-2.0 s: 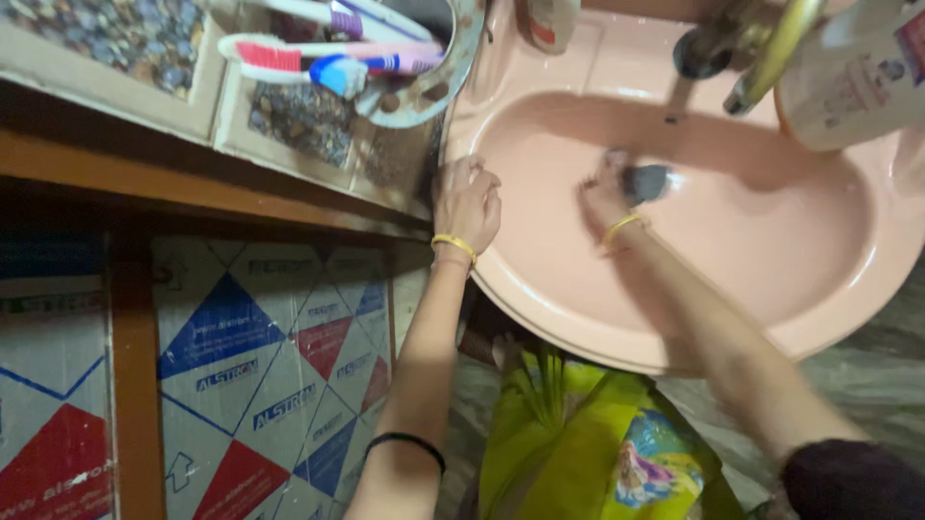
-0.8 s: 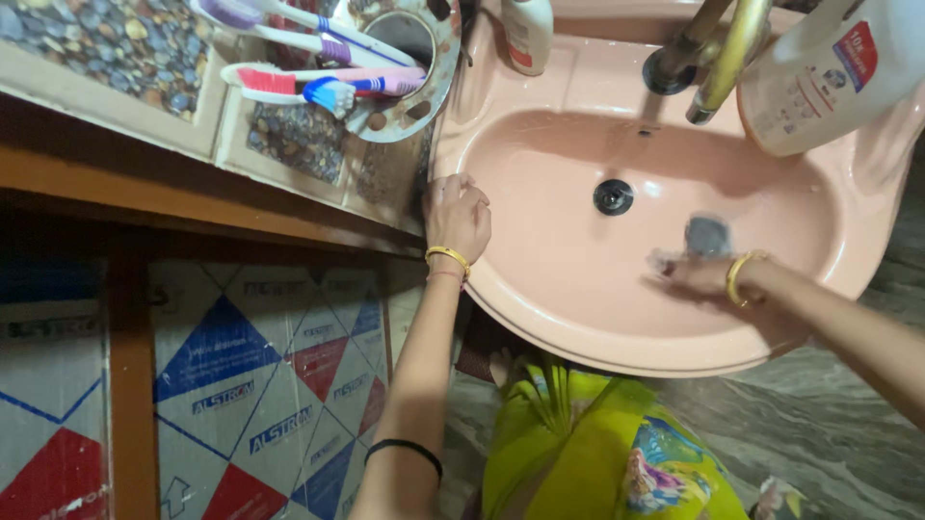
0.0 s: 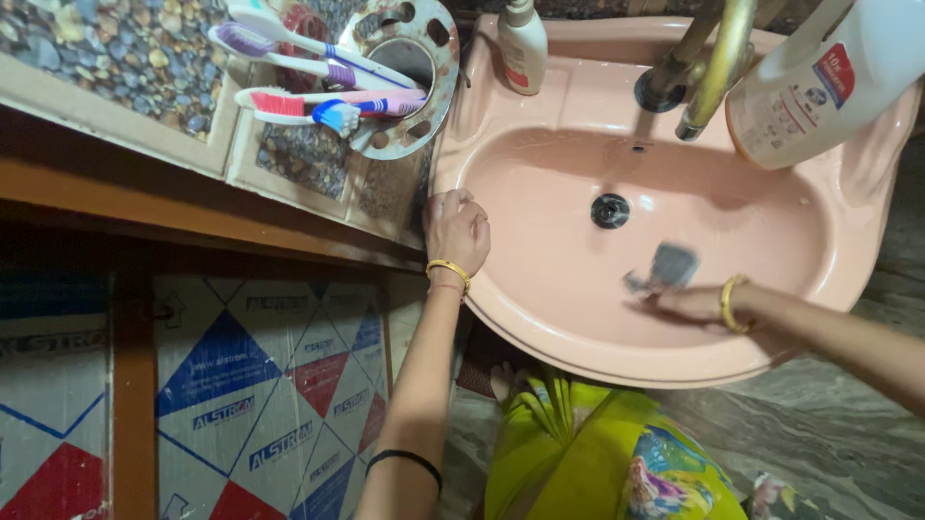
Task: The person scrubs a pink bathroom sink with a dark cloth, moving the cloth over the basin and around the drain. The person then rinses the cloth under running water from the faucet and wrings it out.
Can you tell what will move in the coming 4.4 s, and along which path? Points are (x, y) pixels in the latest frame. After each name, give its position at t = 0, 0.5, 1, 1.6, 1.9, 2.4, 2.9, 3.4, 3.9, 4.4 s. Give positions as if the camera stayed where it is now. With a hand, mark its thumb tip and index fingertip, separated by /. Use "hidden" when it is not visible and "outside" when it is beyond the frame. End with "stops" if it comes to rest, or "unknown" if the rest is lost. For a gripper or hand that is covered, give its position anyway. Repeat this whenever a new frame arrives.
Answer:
dark cloth: (671, 266) (531, 280) (571, 234) (611, 199) (575, 289) (608, 202) (553, 87) (495, 80) (440, 160) (510, 224)
left hand: (480, 220)/(482, 224) (480, 217)/(482, 220) (480, 217)/(481, 221) (475, 218)/(477, 220) (478, 218)/(480, 218) (474, 220)/(477, 221) (476, 219)/(477, 221) (473, 218)/(474, 219) (460, 216)/(455, 206) (493, 286)/(488, 255)
right hand: (642, 300)/(624, 291) (563, 296)/(548, 306) (539, 249)/(533, 232) (560, 236)/(573, 206) (586, 313)/(572, 314) (577, 235)/(578, 220) (545, 133)/(546, 105) (456, 130)/(452, 86) (446, 200)/(439, 184) (498, 286)/(478, 271)

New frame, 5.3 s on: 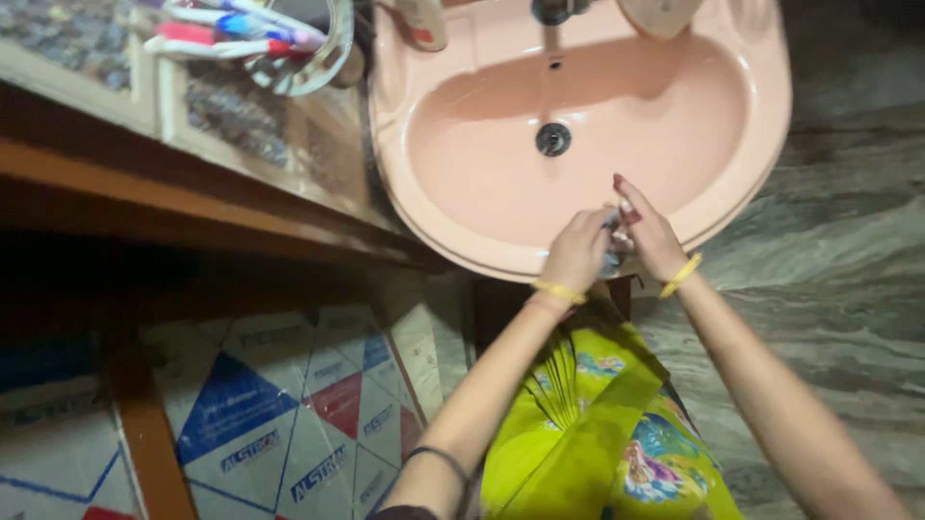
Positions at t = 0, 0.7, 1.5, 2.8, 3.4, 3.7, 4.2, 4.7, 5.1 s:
dark cloth: (614, 246) (772, 106) hidden hidden hidden (701, 123) (567, 185) (617, 200) (486, 131)
left hand: (606, 228)/(614, 208) (800, 115)/(793, 74) (651, 208)/(634, 223) (542, 190)/(528, 160) (608, 183)/(596, 155) (707, 100)/(673, 92) (594, 219)/(588, 178) (637, 222)/(628, 191) (494, 172)/(502, 136)
right hand: (629, 215)/(622, 178) (854, 142)/(830, 132) (686, 174)/(698, 178) (681, 164)/(698, 167) (705, 127)/(707, 129) (742, 103)/(753, 73) (717, 111)/(718, 106) (704, 125)/(710, 125) (703, 130)/(711, 132)

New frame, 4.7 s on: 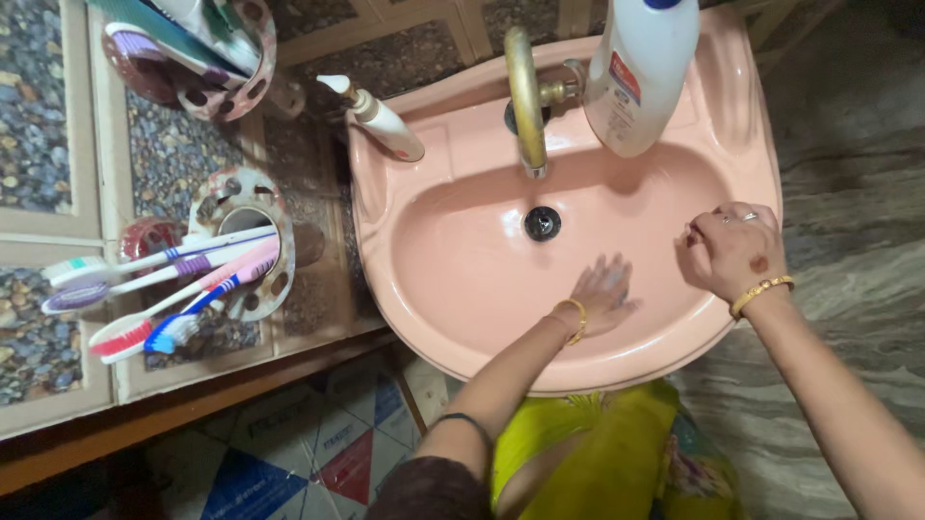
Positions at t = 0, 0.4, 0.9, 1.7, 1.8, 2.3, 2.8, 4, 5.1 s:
dark cloth: (613, 277) (471, 214) (492, 214) (534, 214) (544, 212) (546, 214) (536, 219) (554, 213) (548, 213)
left hand: (634, 304)/(625, 264) (483, 257)/(488, 216) (528, 284)/(526, 264) (535, 203)/(535, 186) (542, 187)/(541, 172) (531, 205)/(532, 208) (515, 190)/(523, 197) (541, 215)/(545, 212) (548, 218)/(540, 217)
right hand: (689, 236)/(696, 234) (690, 234)/(700, 234) (582, 212)/(587, 170) (540, 180)/(550, 159) (554, 179)/(555, 173) (569, 173)/(548, 176) (567, 182)/(555, 186) (575, 203)/(573, 198) (563, 208)/(557, 207)

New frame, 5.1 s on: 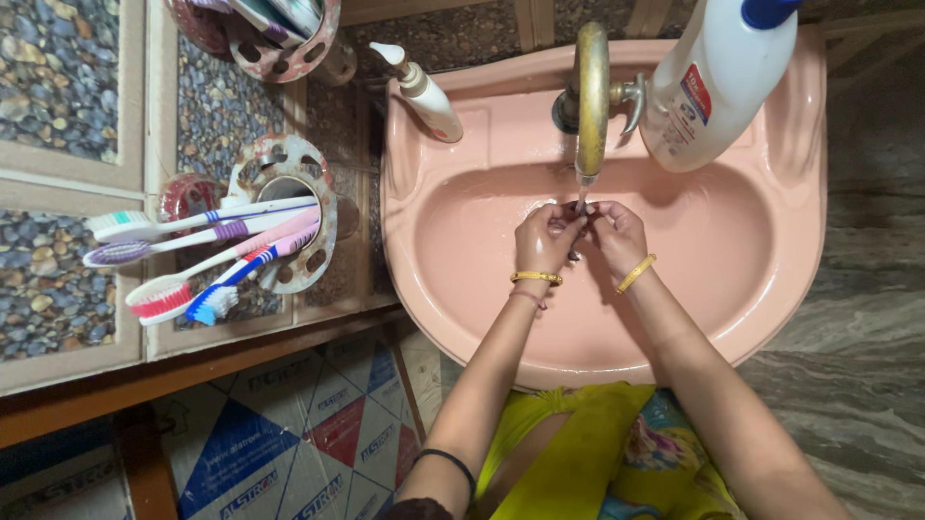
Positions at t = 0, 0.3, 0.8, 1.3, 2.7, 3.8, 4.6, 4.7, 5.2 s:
dark cloth: (578, 217) (580, 221) (575, 222) (576, 209) (574, 205) (568, 214) (599, 226) (600, 210) (585, 201)
left hand: (578, 222)/(570, 220) (577, 221)/(571, 214) (565, 214)/(563, 210) (571, 218)/(567, 209) (582, 202)/(562, 189) (548, 190)/(551, 204) (579, 207)/(587, 210) (590, 200)/(596, 196) (598, 206)/(585, 225)
right hand: (593, 214)/(587, 212) (590, 211)/(584, 207) (590, 210)/(590, 197) (591, 211)/(591, 193) (581, 220)/(575, 197) (586, 224)/(572, 214) (636, 194)/(624, 182) (614, 189)/(605, 179) (580, 208)/(565, 200)

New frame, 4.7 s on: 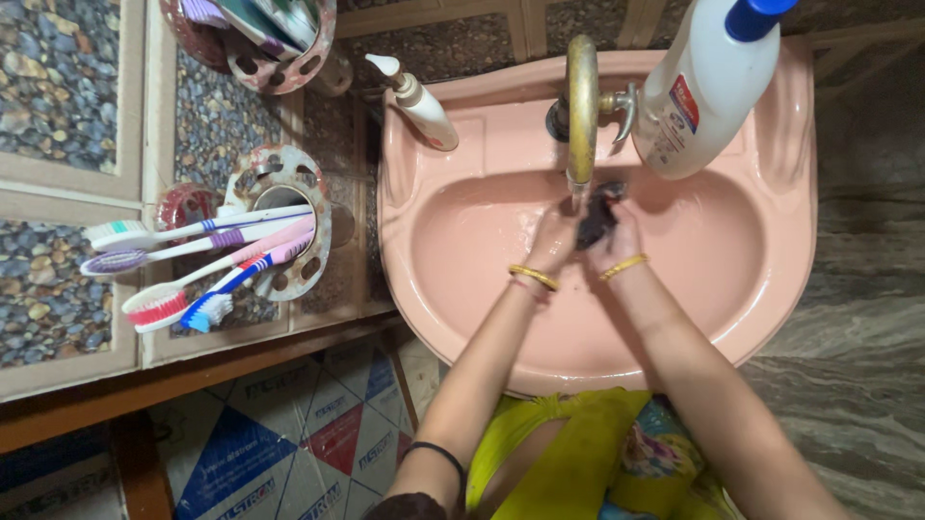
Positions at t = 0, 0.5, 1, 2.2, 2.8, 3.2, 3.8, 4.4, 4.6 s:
dark cloth: (597, 215) (582, 206) (566, 218) (586, 238) (571, 227) (567, 221) (573, 203) (579, 201) (555, 206)
large white bottle with blue cap: (705, 87) (705, 87) (705, 87) (705, 87) (705, 87) (705, 87) (705, 87) (693, 146) (618, 219)
left hand: (587, 206)/(593, 201) (595, 212)/(582, 230) (561, 197)/(554, 206) (588, 208)/(590, 195) (569, 191)/(559, 188) (568, 200)/(555, 201) (563, 178)/(571, 182) (613, 207)/(589, 192) (624, 288)/(577, 188)
right hand: (611, 195)/(601, 184) (577, 213)/(562, 206) (579, 213)/(567, 208) (583, 202)/(556, 203) (580, 215)/(564, 206) (579, 212)/(564, 201) (614, 194)/(671, 186) (645, 198)/(694, 178) (593, 250)/(631, 224)

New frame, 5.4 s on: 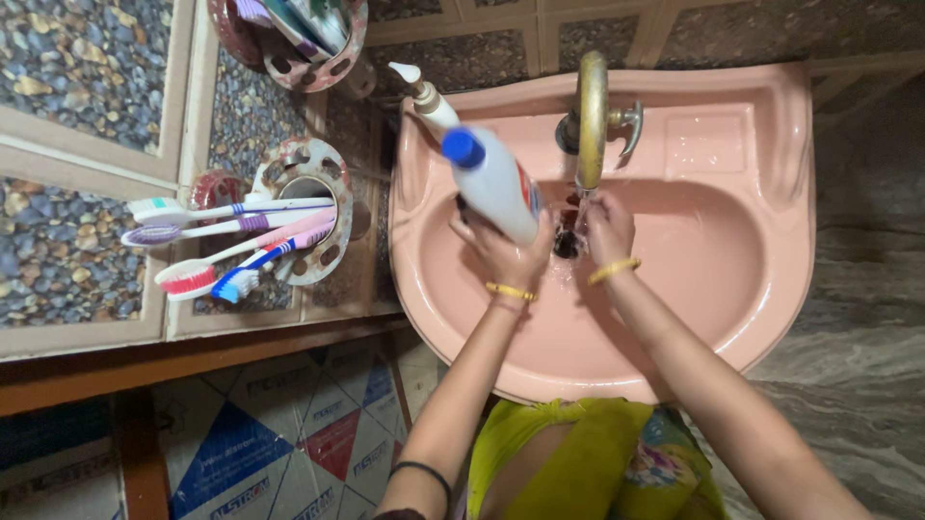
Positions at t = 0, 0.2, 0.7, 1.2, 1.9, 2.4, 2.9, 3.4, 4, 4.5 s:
dark cloth: (462, 209) (451, 178) (462, 153) (600, 227) (587, 211) (626, 219) (649, 181) (677, 141) (711, 124) (684, 246)
large white bottle with blue cap: (494, 185) (480, 143) (493, 102) stops
left hand: (546, 214)/(469, 196) (541, 166)/(467, 159) (550, 127)/(462, 135) (589, 195)/(597, 201) (563, 181)/(588, 179) (619, 189)/(620, 187) (607, 163)/(604, 147) (671, 181)/(661, 131) (747, 155)/(745, 116) (667, 239)/(684, 223)
right hand: (586, 203)/(577, 197) (573, 181)/(565, 180) (573, 195)/(565, 193) (626, 154)/(641, 113) (633, 137)/(639, 118) (615, 197)/(590, 206) (682, 154)/(677, 157) (733, 152)/(733, 135) (771, 164)/(775, 144) (737, 180)/(744, 155)

